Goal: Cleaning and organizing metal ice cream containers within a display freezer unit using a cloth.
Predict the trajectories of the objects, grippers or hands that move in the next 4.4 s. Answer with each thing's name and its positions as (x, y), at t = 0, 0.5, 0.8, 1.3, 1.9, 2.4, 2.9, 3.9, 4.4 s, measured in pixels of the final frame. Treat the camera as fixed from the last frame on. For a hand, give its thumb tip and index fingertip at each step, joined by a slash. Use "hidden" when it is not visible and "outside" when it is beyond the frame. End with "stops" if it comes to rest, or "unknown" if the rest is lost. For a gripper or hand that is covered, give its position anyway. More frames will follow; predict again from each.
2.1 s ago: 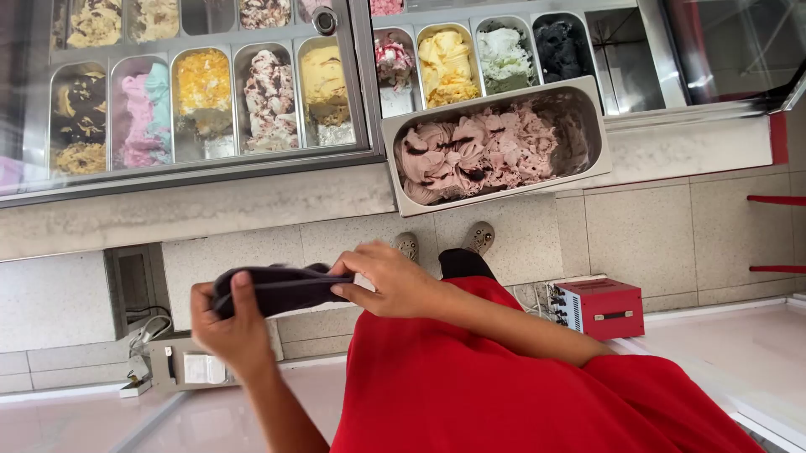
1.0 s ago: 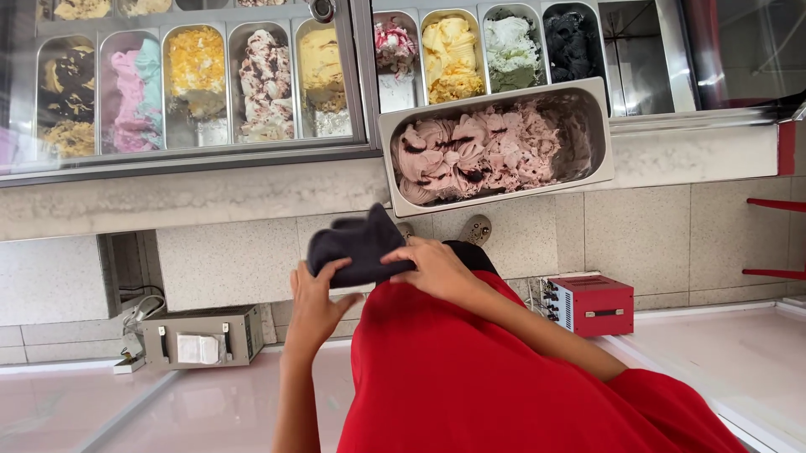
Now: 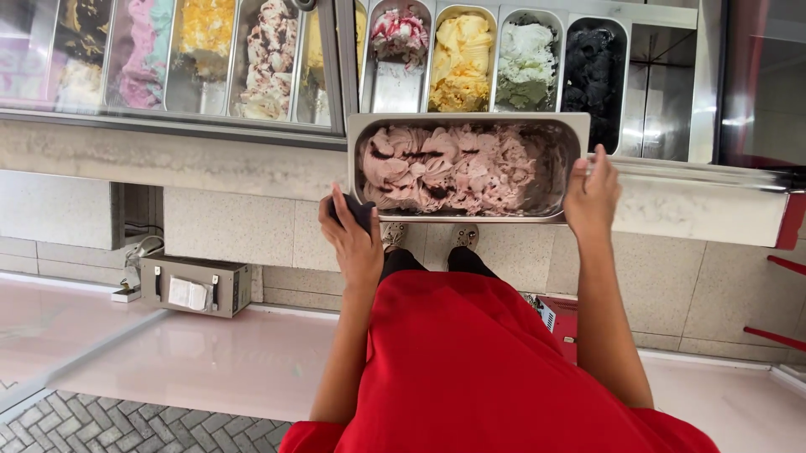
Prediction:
dark cloth: (354, 213) (343, 155) (344, 123) (344, 82) (520, 96) (628, 48) (694, 139) (555, 143) (581, 149)
metal pan of pink ice cream with dark swirls: (467, 167) (493, 139) (488, 142) (482, 149) (492, 151) (480, 176) (470, 196) (429, 203) (431, 198)
left hand: (375, 209)/(336, 185) (369, 150)/(343, 119) (370, 124)/(350, 88) (380, 100)/(377, 91) (543, 109)/(545, 100) (720, 36)/outside (757, 260)/(731, 164) (450, 238)/(437, 242) (452, 236)/(439, 237)
right hand: (577, 161)/(595, 144) (584, 145)/(567, 160) (588, 145)/(570, 160) (580, 149)/(566, 160) (577, 148)/(565, 155) (577, 154)/(559, 153) (742, 153)/(710, 128) (539, 170)/(552, 162) (547, 163)/(577, 160)

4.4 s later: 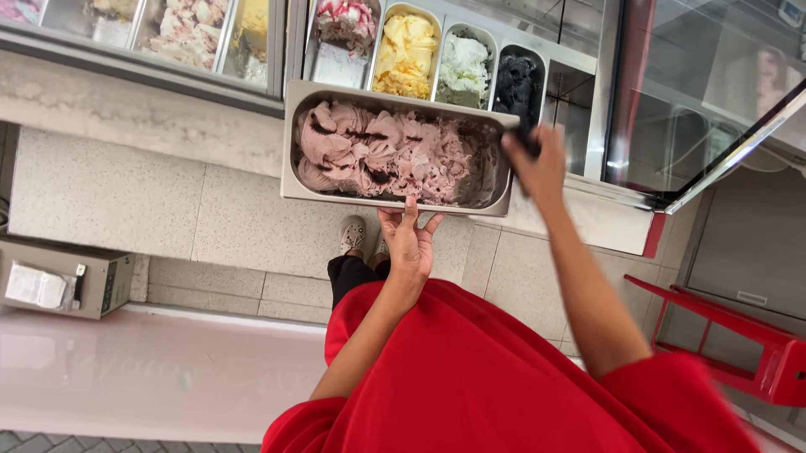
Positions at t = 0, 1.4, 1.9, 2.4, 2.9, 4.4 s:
dark cloth: (525, 141) (523, 236) stops
metal pan of pink ice cream with dark swirls: (398, 148) (562, 117) (646, 114) (622, 120) (625, 126) (584, 125)
left hand: (410, 199)/(396, 200) (473, 117)/(466, 111) (633, 65)/(589, 75) (597, 88)/(566, 102) (618, 84)/(592, 90) outside
right hand: (503, 137)/(528, 138) (596, 122)/(596, 126) (655, 146)/(644, 169) (628, 148)/(623, 169) (612, 167)/(616, 185) outside

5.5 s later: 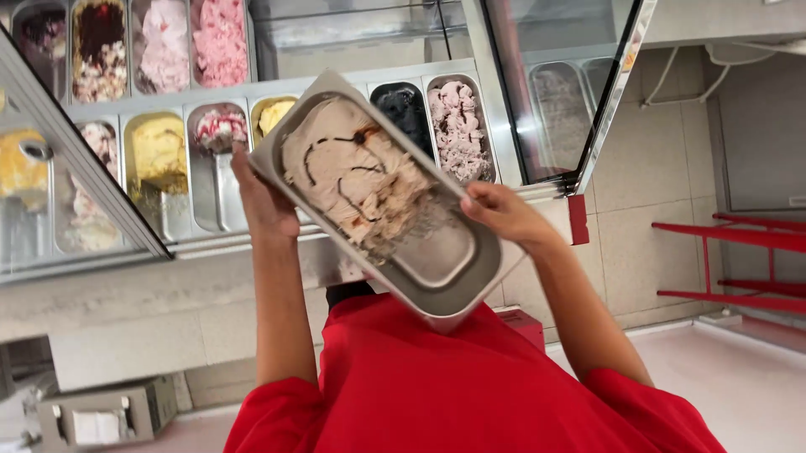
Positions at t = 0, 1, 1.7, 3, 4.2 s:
dark cloth: hidden (426, 227) (376, 245) (372, 179) (129, 307)
metal pan of beige ice cream with chocolate drizzle: (384, 199) (324, 253) (314, 264) (294, 274) (293, 293)
left hand: (235, 146)/(267, 137) (196, 275)/(218, 266) (194, 253)/(224, 251) (203, 246)/(144, 224) (161, 348)/(198, 331)
right hand: (456, 203)/(466, 213) (411, 247)/(399, 223) (354, 263)/(362, 252) (350, 197)/(364, 183) (162, 337)/(156, 324)

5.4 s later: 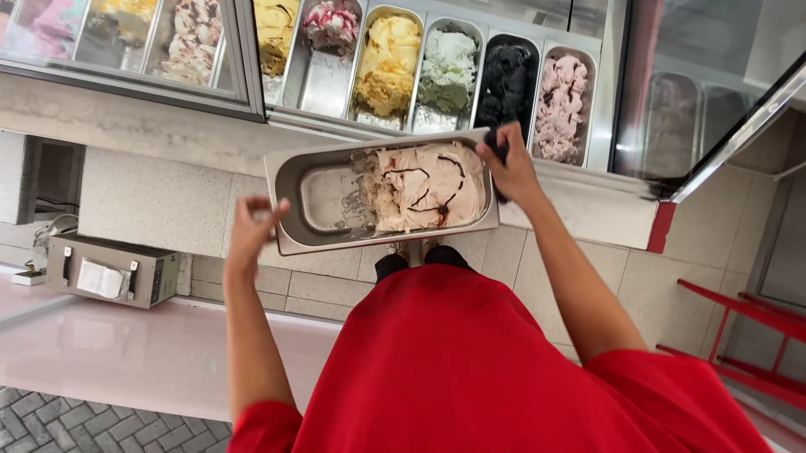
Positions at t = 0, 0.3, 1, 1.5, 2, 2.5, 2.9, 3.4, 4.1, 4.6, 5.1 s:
dark cloth: (497, 151) (500, 112) (579, 212) (600, 188) stops
metal pan of beige ice cream with chocolate drizzle: (382, 191) (395, 184) (445, 158) (491, 126) (564, 17) (534, 27) (531, 38) (519, 50) (508, 6) stops
left hand: (294, 200)/(274, 200) (305, 170)/(299, 169) (381, 231)/(374, 228) (452, 201)/(439, 202) (524, 39)/(533, 67) (522, 7)/(519, 20) (522, 40)/(516, 46) (473, 63)/(471, 63) (451, 70)/(457, 74) (379, 58)/(377, 54) outside
right hand: (476, 147)/(498, 144) (484, 119)/(503, 111) (542, 227)/(562, 231) (500, 204)/(515, 178) (577, 71)/(579, 56) (547, 38)/(553, 36) (547, 46)/(552, 37) (530, 53)/(538, 56) (497, 53)/(488, 48) outside outside

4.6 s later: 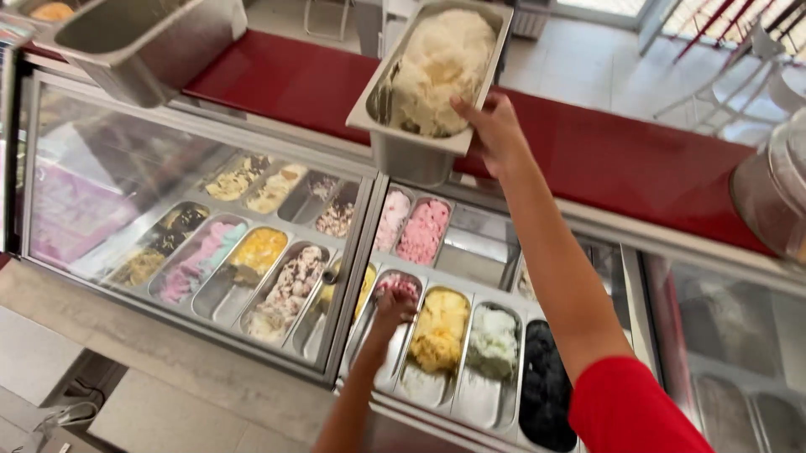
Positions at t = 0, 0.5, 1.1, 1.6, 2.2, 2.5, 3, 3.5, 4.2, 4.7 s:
dark cloth: outside outside outside (620, 441) (507, 383) (487, 373) (405, 301) outside outside (552, 446)
metal pan of cream-white ice cream: (435, 82) (487, 217) (451, 393) (432, 389) (434, 383) (438, 391) (435, 398) (447, 398) (459, 392) (456, 387)
left hand: (411, 306)/(411, 301) (363, 175)/(402, 189) (381, 342)/(379, 344) (364, 371)/(360, 382) (350, 332)/(353, 355) (349, 328)/(354, 349) (360, 324)/(351, 358) (392, 345)/(371, 373) (385, 356)/(369, 376) outside
right hand: (455, 99)/(478, 99) (529, 314)/(557, 283) (532, 446)/(550, 438) outside/(575, 422) (496, 393)/(499, 377) (473, 385)/(478, 365) (386, 308)/(392, 291) outside outside outside/(549, 452)

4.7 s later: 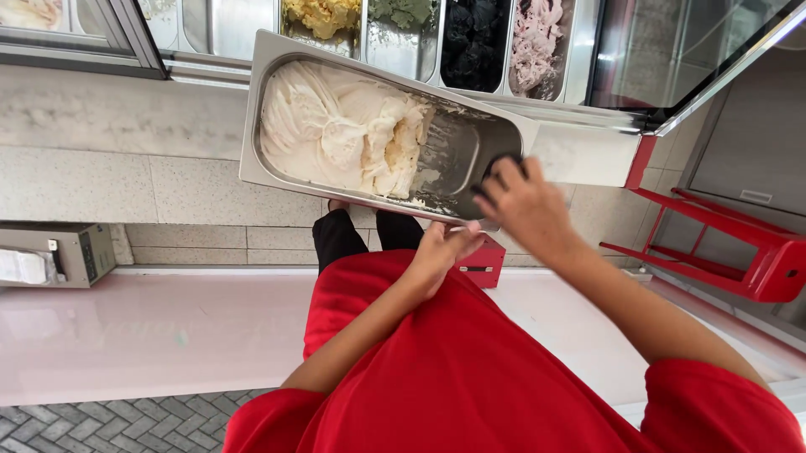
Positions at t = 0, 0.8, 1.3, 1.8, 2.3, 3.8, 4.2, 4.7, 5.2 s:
dark cloth: (496, 179) (498, 213) (477, 212) (495, 224) (496, 198) (164, 272) outside (445, 178) (563, 175)
metal pan of cream-white ice cream: (384, 132) (388, 126) (382, 127) (385, 133) (336, 175) (256, 224) (244, 214) (238, 194) (466, 64)
left hand: (476, 229)/(467, 214) (466, 223)/(461, 216) (463, 226)/(457, 220) (465, 227)/(459, 221) (404, 274)/(365, 272) (230, 296)/(207, 316) (215, 289)/(216, 293) (200, 273)/(205, 272) (420, 113)/(408, 129)
right hand: (482, 194)/(492, 183) (479, 213)/(480, 202) (475, 208)/(481, 197) (478, 221)/(478, 217) (482, 213)/(506, 164) (198, 286)/(174, 278) outside (407, 215)/(429, 163) (489, 131)/(499, 146)

